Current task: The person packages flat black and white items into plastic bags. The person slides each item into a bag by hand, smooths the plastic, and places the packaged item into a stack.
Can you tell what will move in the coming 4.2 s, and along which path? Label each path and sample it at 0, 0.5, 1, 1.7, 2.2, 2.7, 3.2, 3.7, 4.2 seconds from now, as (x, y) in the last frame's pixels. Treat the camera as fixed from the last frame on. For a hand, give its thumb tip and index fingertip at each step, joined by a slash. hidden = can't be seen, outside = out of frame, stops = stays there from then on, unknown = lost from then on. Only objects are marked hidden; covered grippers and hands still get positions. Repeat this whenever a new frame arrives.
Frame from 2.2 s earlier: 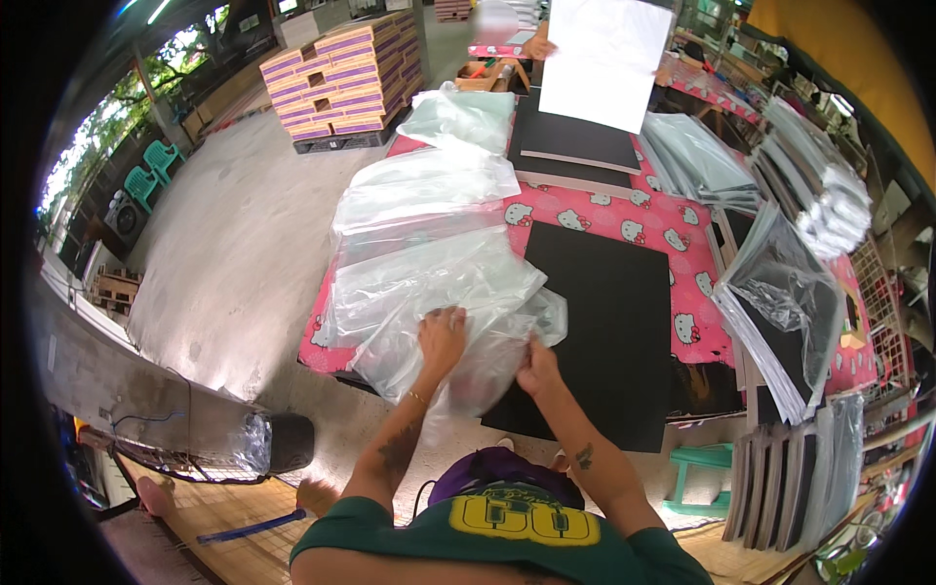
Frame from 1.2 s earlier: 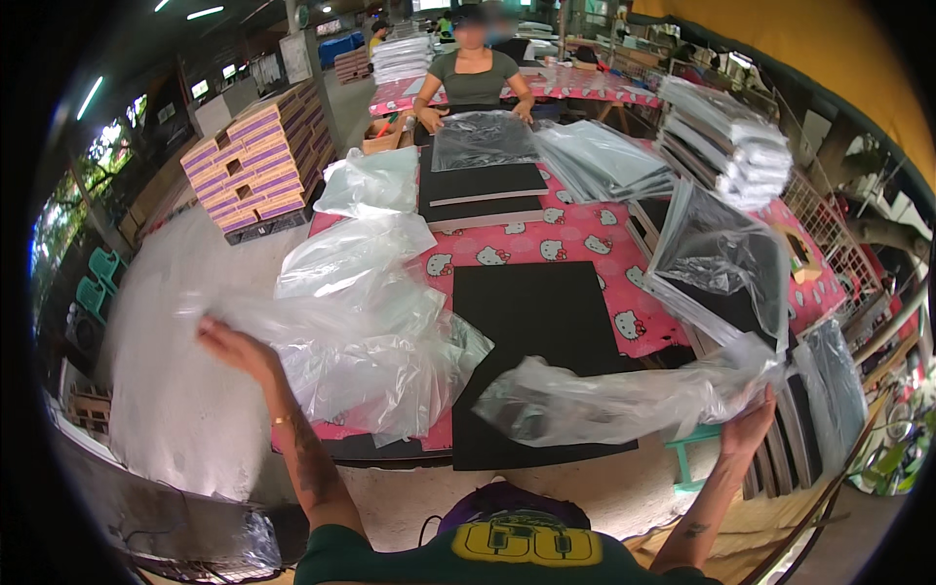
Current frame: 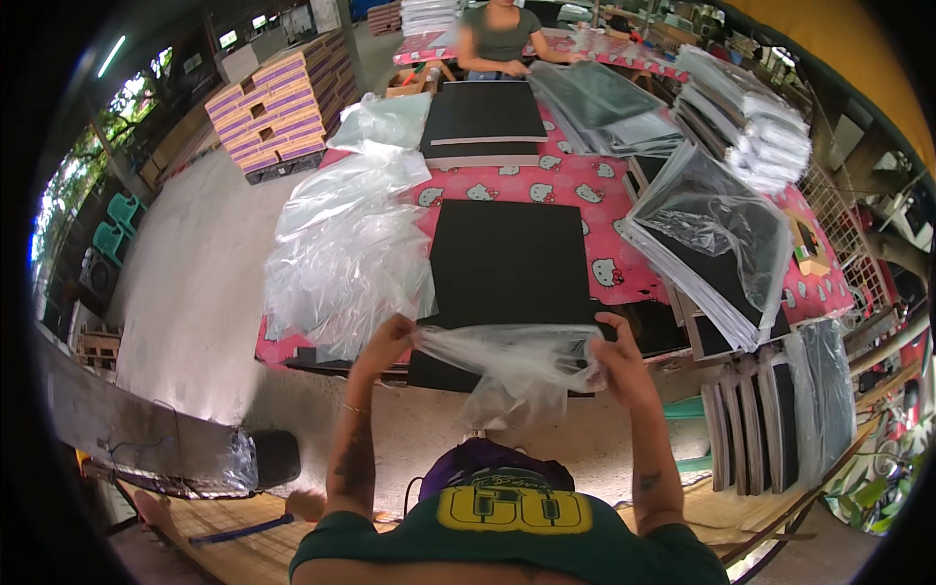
clear plastic bag: (512, 366) (557, 326) (566, 353) (533, 417) (511, 394) (502, 248) (491, 165) (591, 171) (725, 220)
black and white board: (509, 285) (509, 285) (509, 285) (509, 285) (509, 285) (490, 306) (495, 210) (591, 171) (726, 220)
left hand: (430, 330)/(425, 313) (463, 310)/(470, 289) (444, 395)/(434, 389) (399, 391)/(409, 402) (419, 391)/(412, 369) (293, 234)/(316, 203) (363, 250)/(372, 241) (480, 215)/(480, 212) (648, 188)/(652, 191)
right hand: (592, 350)/(591, 326) (637, 332)/(651, 306) (673, 357)/(655, 355) (642, 401)/(619, 385) (598, 410)/(604, 380) (722, 279)/(713, 245) (612, 252)/(604, 246) (660, 267)/(660, 263) (776, 276)/(785, 279)

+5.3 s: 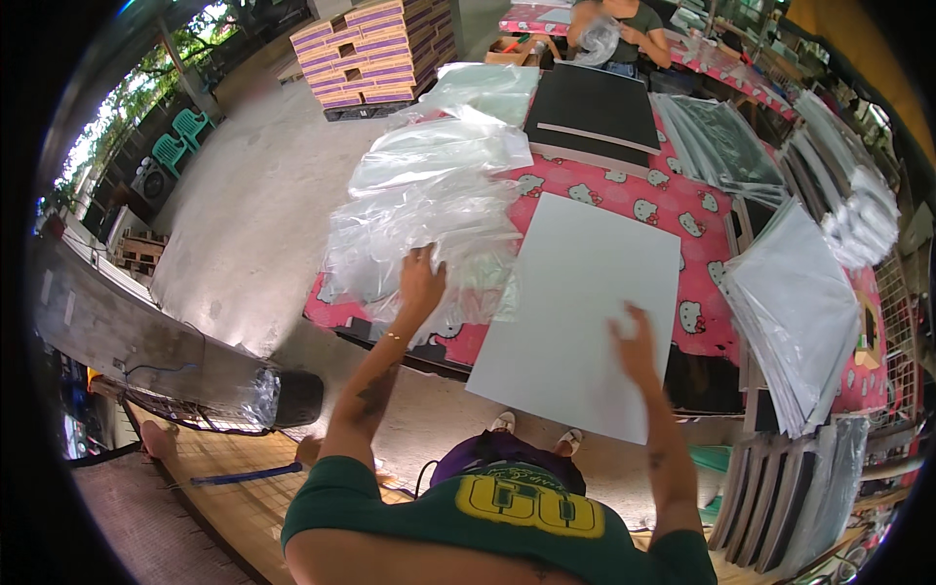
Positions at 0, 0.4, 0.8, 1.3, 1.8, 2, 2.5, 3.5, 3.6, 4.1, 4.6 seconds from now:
clear plastic bag: (439, 271) (530, 295) (623, 315) (697, 362) (586, 324) (577, 341) (631, 304) (589, 417) (582, 437) (549, 425) (611, 298)
black and white board: (582, 310) (582, 310) (582, 310) (582, 310) (582, 310) (582, 310) (582, 310) (582, 310) (582, 310) (582, 310) (619, 285)
left hand: (446, 264)/(440, 247) (451, 249)/(437, 232) (612, 273)/(611, 258) (413, 172)/(412, 172) (555, 295)/(555, 292) (545, 324)/(540, 310) (559, 319)/(546, 287) (465, 377)/(490, 361) (460, 394)/(486, 381) (471, 395)/(473, 372) (422, 240)/(426, 192)
right hand: (613, 325)/(633, 305) (633, 291)/(626, 290) (663, 307)/(646, 291) (775, 425)/(768, 408) (659, 393)/(649, 382) (656, 414)/(643, 390) (710, 405)/(723, 420) (695, 484)/(684, 466) (700, 486)/(697, 464) (633, 456)/(652, 432) (812, 395)/(815, 348)

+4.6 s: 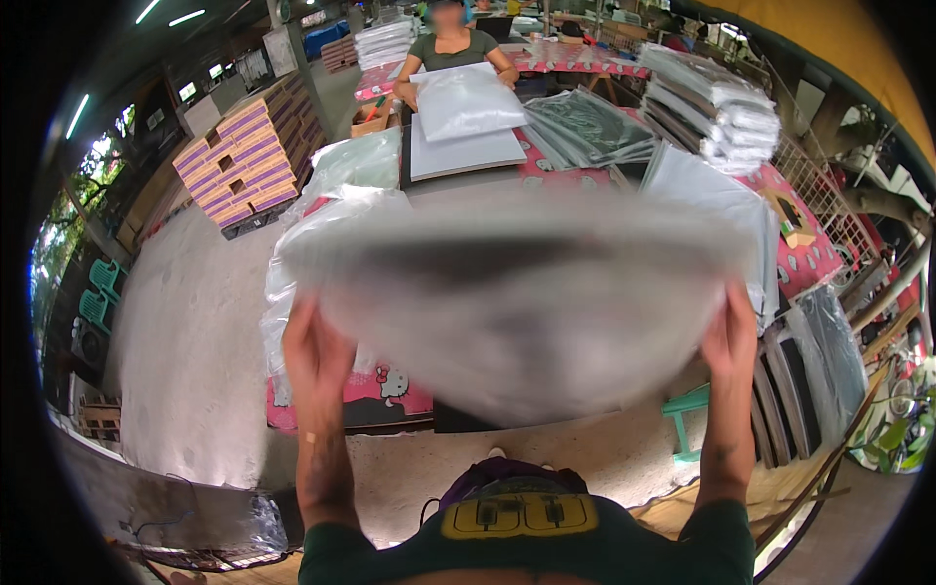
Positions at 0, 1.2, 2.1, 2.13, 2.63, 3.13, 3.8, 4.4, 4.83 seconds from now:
clear plastic bag: (519, 300) (586, 184) (702, 234) stops
black and white board: (519, 285) (592, 183) (701, 234) stops
clear plastic bag: hidden hidden (357, 314) (360, 310) (392, 309) (456, 318) (498, 335) (591, 385) (602, 375)
left hand: (333, 309)/(324, 270) (547, 252)/(539, 243) (392, 300)/(375, 280) (376, 302)/(355, 279) (368, 256)/(369, 257) (342, 262)/(338, 269) (529, 319)/(521, 324) (544, 363)/(539, 345) (499, 412)/(492, 404)
right hand: (731, 284)/(715, 247) (686, 291)/(683, 294) (765, 289)/(776, 287) (753, 285)/(763, 280) (453, 342)/(451, 335) (562, 297)/(541, 289) (584, 355)/(570, 340) (600, 387)/(591, 372) (696, 343)/(679, 319)

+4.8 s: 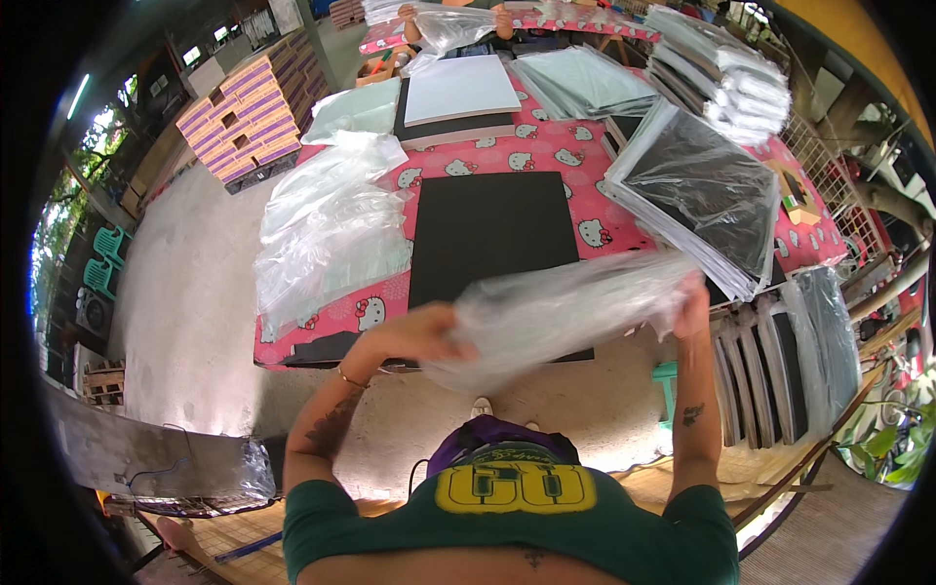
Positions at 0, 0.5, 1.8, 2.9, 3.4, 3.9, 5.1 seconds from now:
clear plastic bag: (563, 310) (503, 330) (491, 381) (485, 345) (489, 117) (551, 134) (693, 192)
black and white board: (494, 249) (494, 249) (494, 249) (492, 291) (493, 184) (551, 136) (693, 192)
left hand: (454, 340)/(451, 333) (348, 245)/(374, 248) (371, 356)/(381, 356) (313, 314)/(323, 300) (377, 193)/(380, 190) (472, 180)/(471, 171) (373, 264)/(367, 254)
right hand: (669, 291)/(655, 265) (642, 325)/(628, 329) (612, 381)/(597, 379) (664, 313)/(655, 283) (610, 181)/(601, 178) (629, 209)/(635, 203) (487, 276)/(483, 273)

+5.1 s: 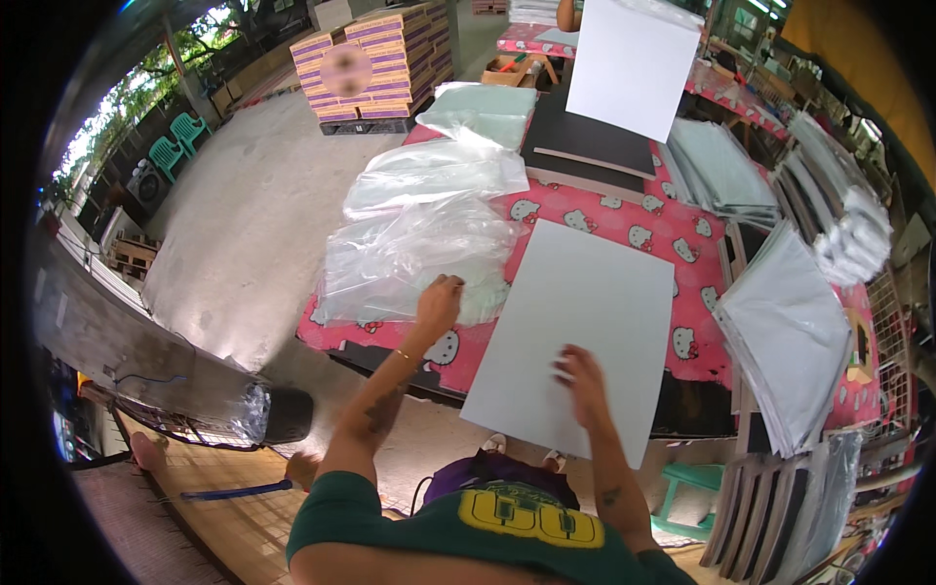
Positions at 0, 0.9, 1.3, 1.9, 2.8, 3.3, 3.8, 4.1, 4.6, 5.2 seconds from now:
clear plastic bag: (431, 263) (465, 316) (577, 324) (645, 407) (645, 467) (644, 532) (648, 430) (710, 516) (654, 531) (617, 520)
left hand: (456, 292)/(453, 278) (480, 348)/(480, 328) (448, 314)/(448, 291) (608, 346)/(601, 345) (594, 380)/(596, 378) (576, 418)/(580, 409) (510, 344)/(494, 317) (548, 470)/(546, 458) (521, 437)/(517, 429) (471, 461)/(488, 446)
right hand: (575, 360)/(571, 352) (534, 349)/(530, 351) (674, 382)/(661, 372) (716, 414)/(717, 415) (669, 430)/(689, 392) (644, 492)/(638, 472) (701, 435)/(712, 427) (783, 403)/(766, 402) (756, 424)/(733, 420) (708, 453)/(686, 458)

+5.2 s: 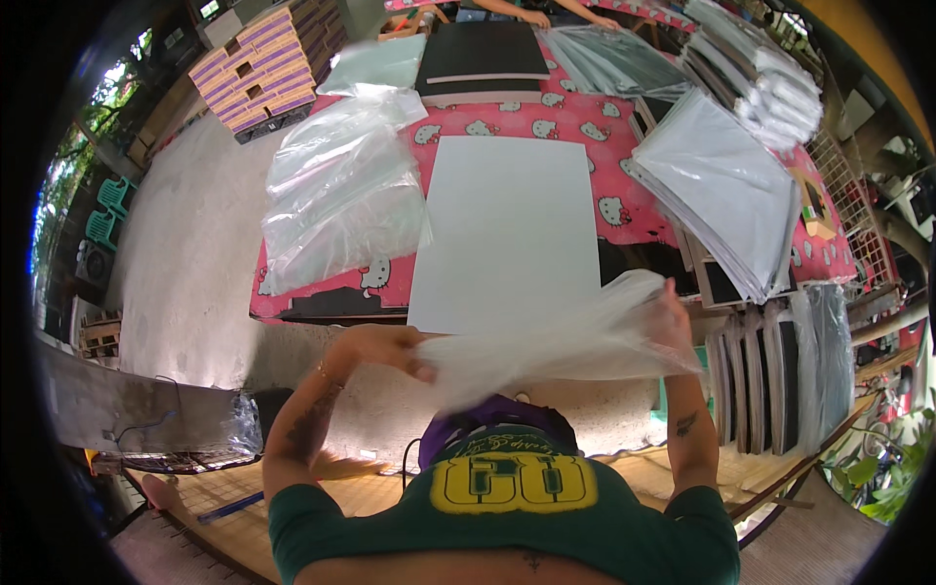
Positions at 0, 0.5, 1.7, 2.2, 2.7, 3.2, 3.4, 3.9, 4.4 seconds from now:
clear plastic bag: (556, 348) (501, 356) (496, 64) (548, 72) (705, 92) (717, 175) (691, 154) stops
black and white board: (507, 234) (507, 234) (520, 88) (548, 108) (704, 97) (717, 175) (691, 154) stops
clear plastic bag: hidden hidden hidden hidden hidden (351, 207) (343, 219) (416, 229) (527, 263)
left hand: (420, 355)/(437, 341) (394, 338)/(398, 320) (314, 102)/(327, 81) (441, 179)/(443, 175) (584, 113)/(590, 119) (390, 207)/(387, 202) (350, 228)/(348, 231) (370, 214)/(374, 225) (385, 194)/(384, 185)
right hand: (668, 302)/(644, 310) (605, 367)/(604, 342) (737, 137)/(727, 115) (631, 219)/(625, 214) (751, 218)/(753, 225) (780, 252)/(792, 261) (559, 224)/(555, 219) (484, 222)/(475, 222) (575, 257)/(574, 254)

